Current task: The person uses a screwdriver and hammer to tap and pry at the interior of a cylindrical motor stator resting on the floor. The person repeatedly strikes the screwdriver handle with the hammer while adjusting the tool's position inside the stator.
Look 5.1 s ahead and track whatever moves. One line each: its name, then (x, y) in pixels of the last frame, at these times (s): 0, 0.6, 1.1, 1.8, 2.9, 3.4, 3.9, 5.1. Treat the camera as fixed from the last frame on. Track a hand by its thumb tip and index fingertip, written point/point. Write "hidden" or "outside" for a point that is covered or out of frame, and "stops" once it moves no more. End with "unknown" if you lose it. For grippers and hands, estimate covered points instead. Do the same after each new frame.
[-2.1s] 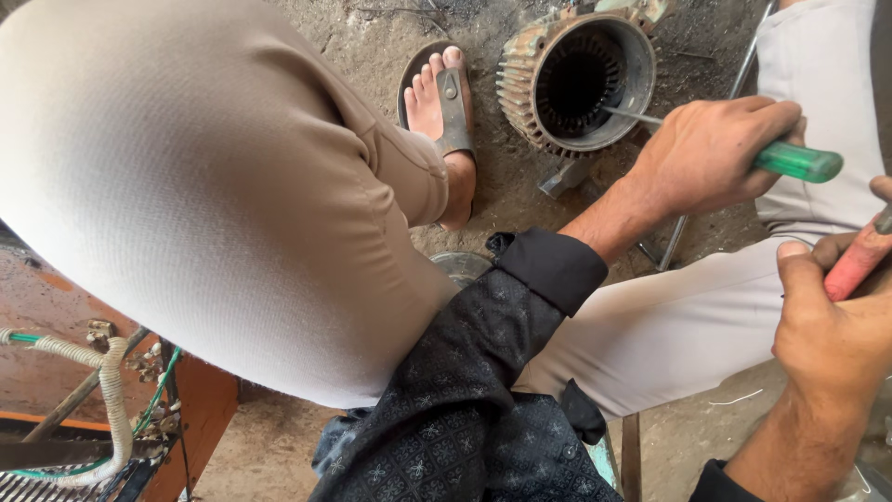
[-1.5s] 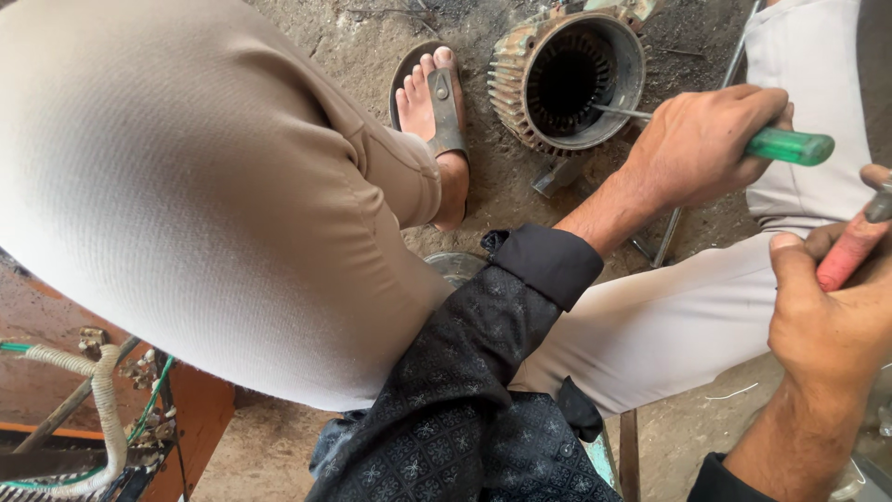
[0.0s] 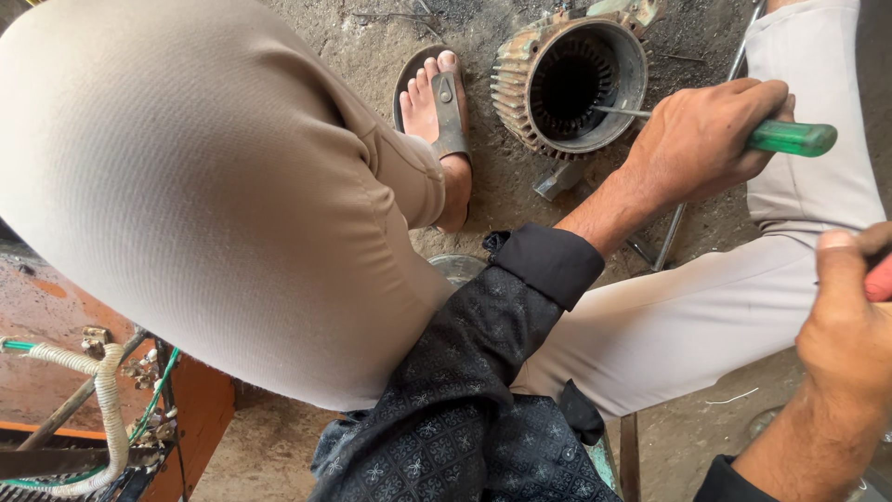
green-handled screwdriver: (771, 135) (810, 151) (765, 154) (707, 165) (706, 133) (705, 156) (685, 134) (667, 157)
red-handled pliers: (881, 276) (846, 322) (877, 315) (871, 268) (774, 177) (838, 328) (810, 335) hidden
left hand: (775, 134)/(775, 116) (806, 150)/(821, 123) (779, 148)/(772, 122) (708, 165)/(705, 134) (731, 122)/(708, 110) (741, 151)/(713, 126) (736, 132)/(689, 133) (782, 191)/(789, 184)
right hand: (831, 256)/(838, 287) (861, 270)/(858, 291) (877, 269)/(867, 288) (818, 232)/(830, 262) (736, 221)/(796, 162) (835, 262)/(842, 270) (800, 282)/(809, 302) (891, 252)/(885, 274)

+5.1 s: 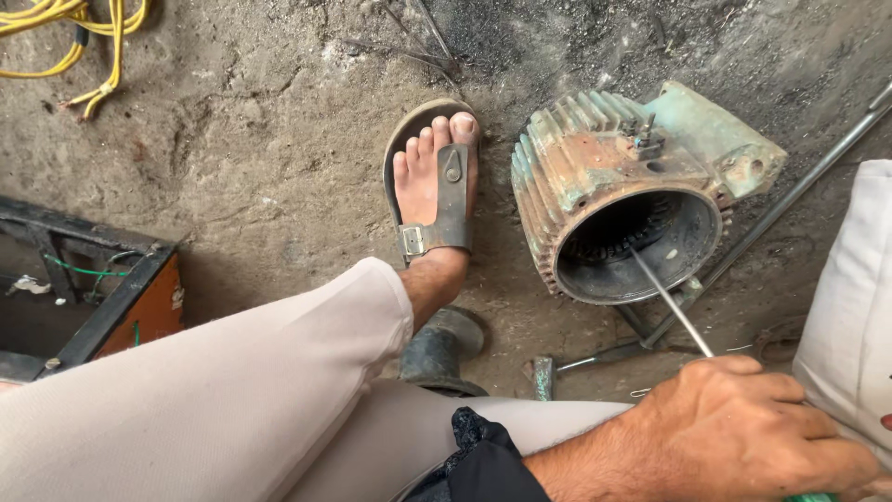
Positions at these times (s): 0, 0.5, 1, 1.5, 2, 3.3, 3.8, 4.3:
green-handled screwdriver: (704, 349) (762, 478) (725, 469) (732, 455) (748, 436) (790, 442) (789, 430) (800, 438)
red-handled pliers: hidden (844, 480) outside outside (779, 475) outside outside outside
left hand: (823, 476)/(833, 466) (788, 479)/(800, 455) (775, 471)/(729, 446) (776, 457)/(740, 439) (782, 429)/(782, 416) (800, 432)/(823, 416) (788, 422)/(813, 406) (811, 446)/(842, 426)
right hand: (884, 415)/(868, 433) (885, 415)/(863, 427) outside (739, 501)/outside (728, 493)/(782, 491) (840, 496)/outside outside (805, 489)/outside

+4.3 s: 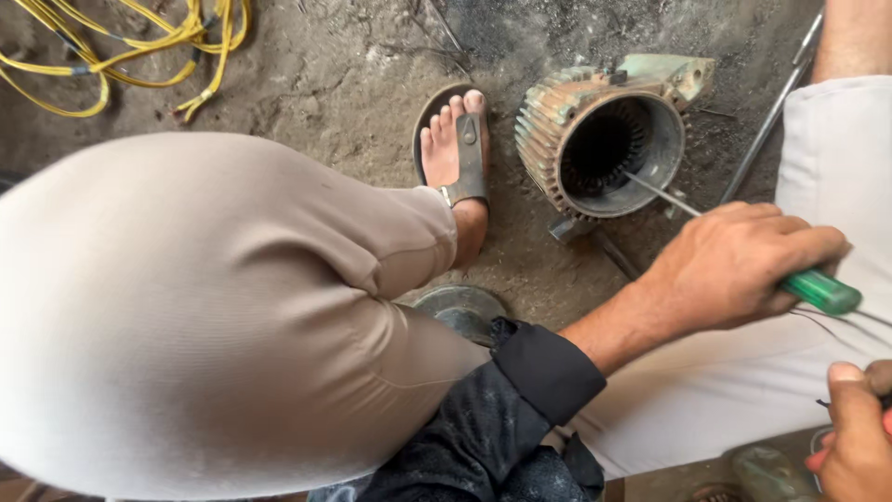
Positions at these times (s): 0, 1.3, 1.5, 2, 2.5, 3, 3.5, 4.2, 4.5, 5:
green-handled screwdriver: (804, 283) (769, 300) (771, 298) (770, 311) (762, 301) (749, 293) (789, 304) (769, 294) (771, 303) (780, 301)
red-handled pliers: (881, 423) outside outside outside (873, 387) (785, 342) outside (883, 413) (877, 412) (865, 404)
left hand: (816, 289)/(834, 257) (773, 301)/(780, 285) (780, 306)/(778, 287) (781, 314)/(782, 300) (769, 310)/(778, 290) (762, 300)/(763, 280) (784, 307)/(791, 292) (791, 306)/(785, 278) (781, 311)/(781, 292) (835, 317)/(787, 283)
right hand: (837, 374)/(840, 394) (798, 383)/outside (775, 374)/(811, 360) (799, 378)/outside (778, 372)/(874, 345) (737, 362)/(775, 356) (801, 380)/(876, 371) (787, 377)/(890, 362) (783, 381)/(882, 368) (773, 380)/(872, 367)

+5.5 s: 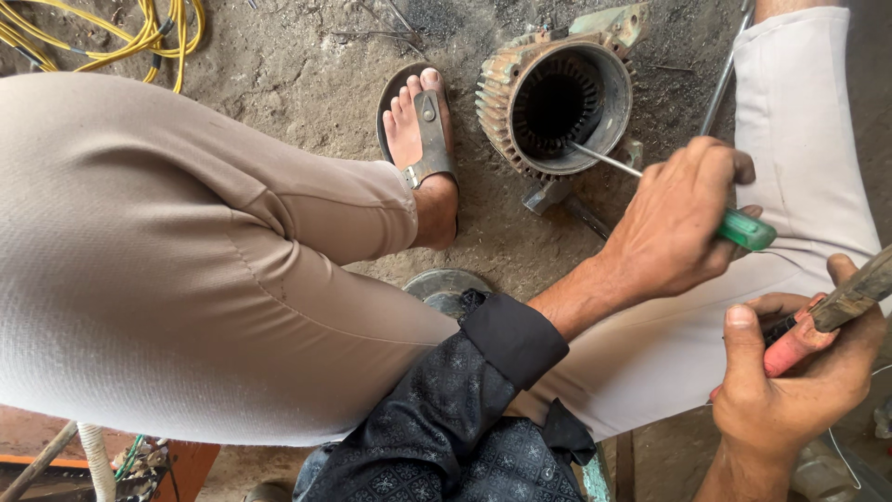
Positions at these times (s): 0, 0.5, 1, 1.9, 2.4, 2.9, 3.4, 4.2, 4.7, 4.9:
green-handled screwdriver: (732, 226) (710, 244) (738, 241) (734, 245) (732, 239) (733, 233) (727, 224) (722, 204) (724, 224) (721, 220)
red-handled pliers: (819, 323) (832, 326) (831, 327) (825, 327) (864, 411) (830, 310) (818, 304) (851, 314) (839, 313) (836, 325)
left hand: (755, 228)/(747, 178) (754, 218)/(723, 221) (801, 224)/(730, 224) (799, 232)/(730, 235) (781, 221)/(725, 228) (750, 229)/(755, 216) (755, 216)/(744, 208) (741, 207)/(735, 191) (737, 228)/(744, 211) (740, 222)/(732, 206)
right hand: (736, 311)/(825, 285) (745, 305)/(835, 278) (748, 307)/(839, 272) (740, 317)/(837, 288) (744, 321)/(781, 306) (742, 313)/(829, 275) (732, 312)/(822, 273) (767, 308)/(815, 326) (755, 309)/(823, 296) (756, 302)/(779, 347)

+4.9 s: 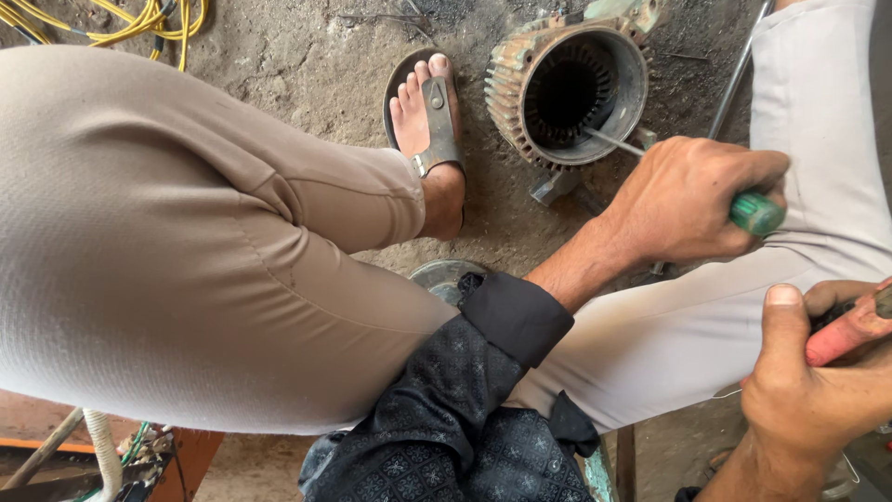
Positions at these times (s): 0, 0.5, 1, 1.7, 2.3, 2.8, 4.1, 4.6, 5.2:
green-handled screwdriver: (746, 209) (738, 207) (736, 208) (737, 205) (739, 206) (763, 216) (755, 180) (730, 225) (708, 238)
red-handled pliers: (864, 319) (796, 260) (852, 290) (856, 316) (845, 336) (857, 336) (809, 330) (819, 302) (812, 304)
left hand: (766, 211)/(758, 194) (753, 208)/(763, 178) (754, 210)/(749, 193) (751, 205)/(748, 189) (751, 210)/(744, 193) (761, 213)/(775, 191) (768, 186)/(784, 154) (735, 233)/(738, 204) (712, 243)/(731, 217)
right hand: (779, 295)/(802, 341) (756, 279)/(812, 263) (769, 297)/(828, 287) (779, 306)/(806, 339) (787, 302)/(808, 340) (802, 307)/(825, 339) (760, 311)/(779, 313) (744, 307)/(821, 267) (734, 304)/(814, 266)

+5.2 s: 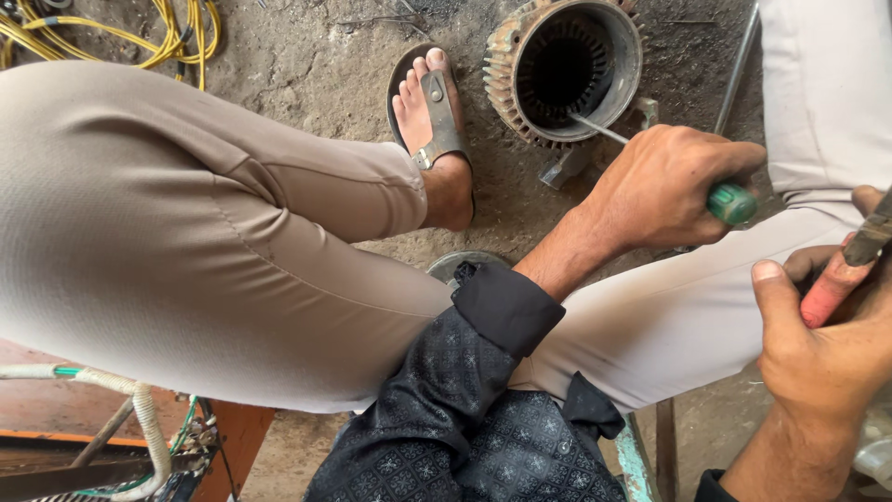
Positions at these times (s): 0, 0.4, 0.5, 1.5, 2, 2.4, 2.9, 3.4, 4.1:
green-handled screwdriver: (723, 199) (692, 214) (688, 222) (678, 249) (677, 252) (679, 249) (616, 164) (681, 223) (686, 239)
red-handled pliers: (850, 262) (839, 258) (839, 255) (842, 271) (829, 298) (788, 392) (702, 271) (797, 301) (809, 274)
left hand: (729, 205)/(747, 174) (757, 234)/(718, 198) (757, 251)/(712, 206) (730, 224)/(692, 237) (725, 226)/(691, 238) (720, 227)/(707, 226) (715, 253)/(709, 224) (715, 220)/(716, 205) (718, 232)/(713, 222)
right hand: (761, 269)/(849, 219) (751, 267)/(829, 217) (753, 266)/(831, 213) (755, 273)/(838, 224) (747, 302)/(848, 258) (736, 327)/(806, 313) (696, 299)/(740, 268) (731, 288)/(782, 267) (744, 285)/(791, 272)

